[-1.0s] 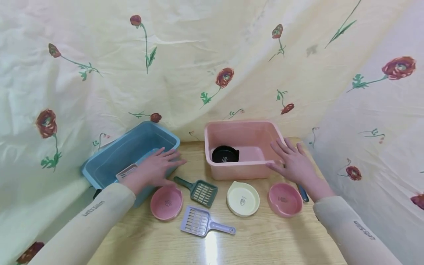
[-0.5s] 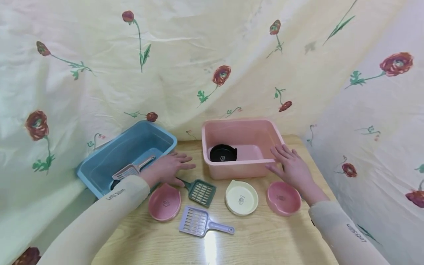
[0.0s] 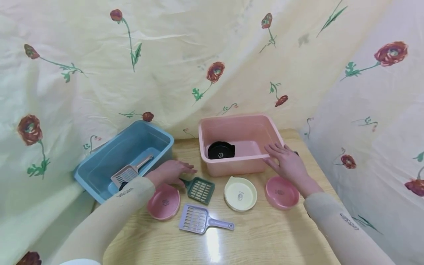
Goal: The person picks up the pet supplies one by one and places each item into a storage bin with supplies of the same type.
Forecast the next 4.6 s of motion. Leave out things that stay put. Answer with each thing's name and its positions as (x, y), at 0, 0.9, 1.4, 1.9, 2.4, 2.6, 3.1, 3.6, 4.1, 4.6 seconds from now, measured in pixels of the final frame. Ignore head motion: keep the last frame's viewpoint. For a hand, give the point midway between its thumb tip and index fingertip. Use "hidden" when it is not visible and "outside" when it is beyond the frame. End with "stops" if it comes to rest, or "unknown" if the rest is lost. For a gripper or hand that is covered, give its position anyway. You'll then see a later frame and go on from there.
dark green litter scoop: (197, 189) (197, 189) (197, 189) (197, 188) (196, 189) (196, 189) (197, 190) (198, 189) (205, 188) (215, 187)
left hand: (197, 180) (198, 179) (197, 180) (194, 182) (193, 182) (193, 182) (194, 183) (196, 182) (201, 182) (211, 181)

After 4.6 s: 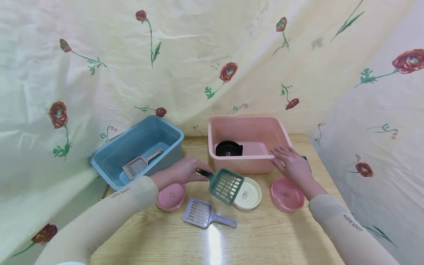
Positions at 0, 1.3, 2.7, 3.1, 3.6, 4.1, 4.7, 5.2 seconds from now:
dark green litter scoop: (221, 183) (151, 111) (158, 152) stops
left hand: (218, 177) (159, 125) (151, 138) (163, 144) (196, 171) (221, 194) (229, 211) (232, 218)

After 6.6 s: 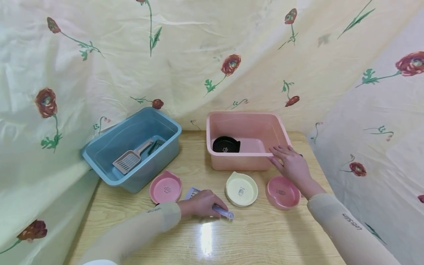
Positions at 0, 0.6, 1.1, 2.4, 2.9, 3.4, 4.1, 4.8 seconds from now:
lavender litter scoop: (211, 205) (212, 201) (205, 182) (147, 123) (139, 132) (144, 155) hidden hidden
left hand: (231, 214) (234, 202) (227, 171) (154, 96) (146, 107) (142, 116) (149, 115) (161, 133)

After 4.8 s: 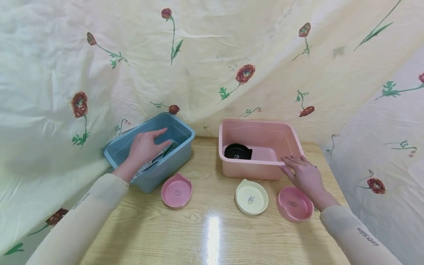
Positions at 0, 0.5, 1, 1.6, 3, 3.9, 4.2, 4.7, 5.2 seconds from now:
left hand: (175, 136) (166, 154) (157, 169) (158, 171) (154, 169) stops
right hand: (288, 164) (289, 163) (288, 163) (288, 163) (287, 163) (289, 162) (300, 157) (329, 157) (342, 170)

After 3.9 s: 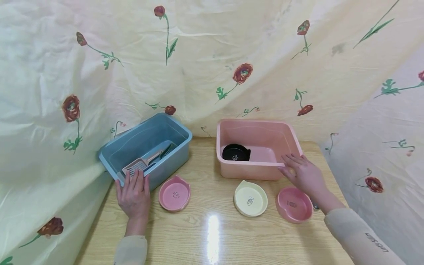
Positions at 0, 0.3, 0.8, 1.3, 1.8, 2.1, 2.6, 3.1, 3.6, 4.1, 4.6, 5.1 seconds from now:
dark blue litter scoop: (316, 178) (316, 178) (316, 178) (316, 178) (316, 178) (316, 178) (316, 178) (316, 178) (316, 178) (318, 177) (324, 177) (330, 178)
right hand: (288, 163) (299, 158) (329, 158) (342, 170) (334, 187) (326, 190) (322, 195) (318, 195) (322, 196) stops

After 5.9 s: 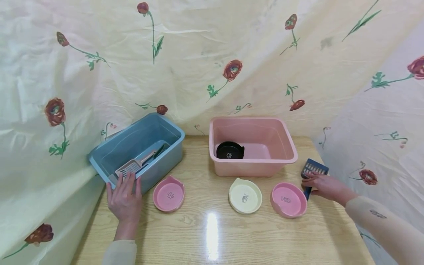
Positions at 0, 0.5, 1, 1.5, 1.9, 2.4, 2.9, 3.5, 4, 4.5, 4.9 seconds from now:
dark blue litter scoop: (312, 174) (312, 174) (314, 174) (315, 172) (315, 170) (317, 156) (293, 138) (244, 121) (201, 122) (164, 125) (156, 130)
right hand: (313, 191) (314, 190) (312, 188) (316, 180) (319, 173) (326, 160) (308, 141) (260, 114) (211, 109) (172, 112) (162, 115)

